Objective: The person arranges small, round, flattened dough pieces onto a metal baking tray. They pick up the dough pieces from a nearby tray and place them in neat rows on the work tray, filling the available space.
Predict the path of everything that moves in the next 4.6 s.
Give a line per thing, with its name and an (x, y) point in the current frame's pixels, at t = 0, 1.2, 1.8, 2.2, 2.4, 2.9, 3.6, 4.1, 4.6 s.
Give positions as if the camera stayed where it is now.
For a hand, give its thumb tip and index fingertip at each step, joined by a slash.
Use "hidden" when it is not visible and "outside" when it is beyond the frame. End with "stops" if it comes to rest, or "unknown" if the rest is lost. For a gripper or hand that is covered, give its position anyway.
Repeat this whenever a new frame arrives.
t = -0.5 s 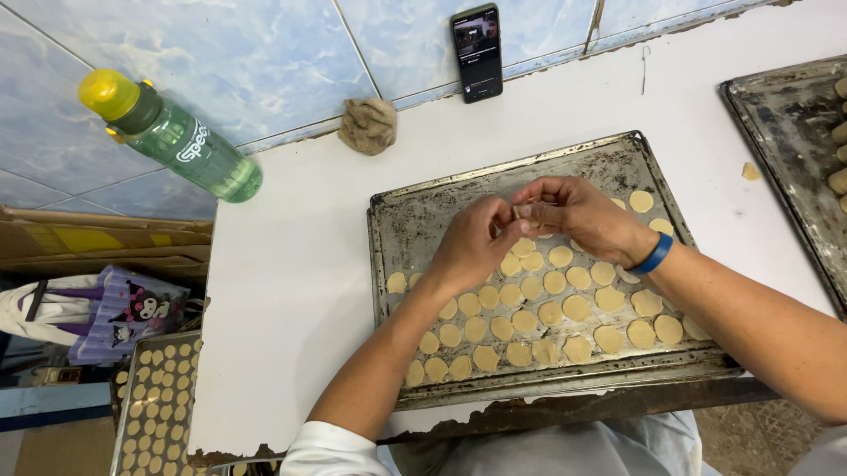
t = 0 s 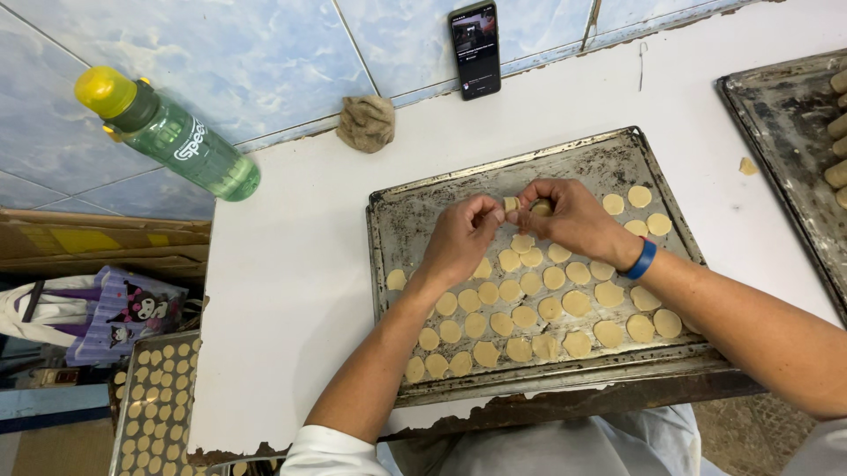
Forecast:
small stack of dough rounds: (527, 208) (514, 220) (477, 227) (454, 232) (450, 230) (432, 231) (396, 223) (413, 211) (410, 215)
left hand: (502, 215)/(502, 222) (497, 229)/(489, 236) (449, 238)/(443, 247) (440, 239)/(433, 246) (422, 247)/(411, 256) (394, 249)/(385, 259) (387, 228)/(389, 234) (376, 226)/(370, 232) (404, 217)/(400, 225)
right hand: (514, 220)/(524, 219) (508, 231)/(512, 232) (477, 224)/(479, 234) (455, 233)/(458, 241) (452, 230)/(455, 240) (420, 233)/(425, 243) (394, 232)/(391, 219) (408, 215)/(405, 206) (408, 224)/(401, 207)

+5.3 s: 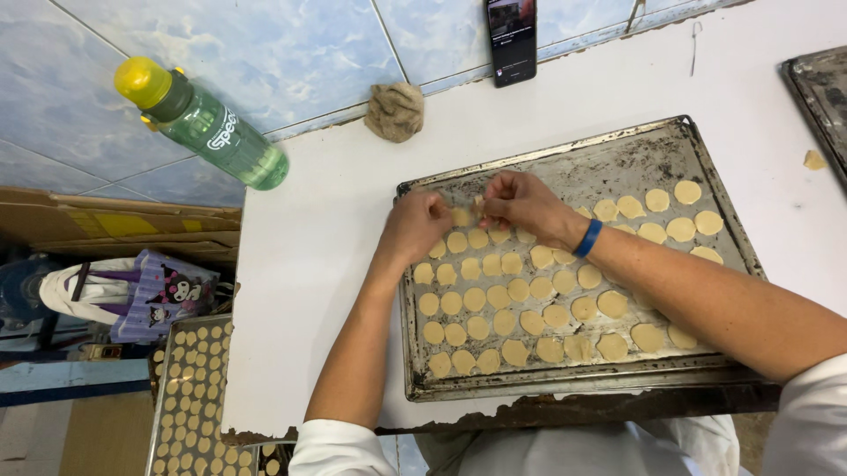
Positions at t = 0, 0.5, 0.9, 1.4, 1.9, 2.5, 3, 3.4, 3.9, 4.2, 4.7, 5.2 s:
small stack of dough rounds: (479, 205) (496, 211) (511, 204) (527, 204) (549, 203) hidden hidden hidden hidden hidden hidden hidden
tall stack of dough rounds: hidden hidden hidden hidden hidden hidden hidden hidden outside (837, 152) (621, 165) (623, 165)
left hand: (456, 213)/(442, 219) (487, 204)/(489, 212) (495, 209)/(483, 219) (525, 204)/(514, 211) (527, 208)/(512, 213) (526, 235)/(519, 222) (388, 215)/(384, 212) (386, 226)/(381, 217) (386, 230)/(382, 218) (397, 206)/(386, 187) (616, 173)/(603, 176) (604, 168)/(597, 175)
right hand: (480, 204)/(488, 202) (499, 200)/(504, 209) (515, 192)/(519, 203) (531, 204)/(530, 213) (551, 204)/(550, 212) (557, 245)/(558, 225) (590, 213)/(595, 200) outside outside (818, 161)/(814, 144) (629, 156)/(614, 154) (617, 169)/(613, 175)

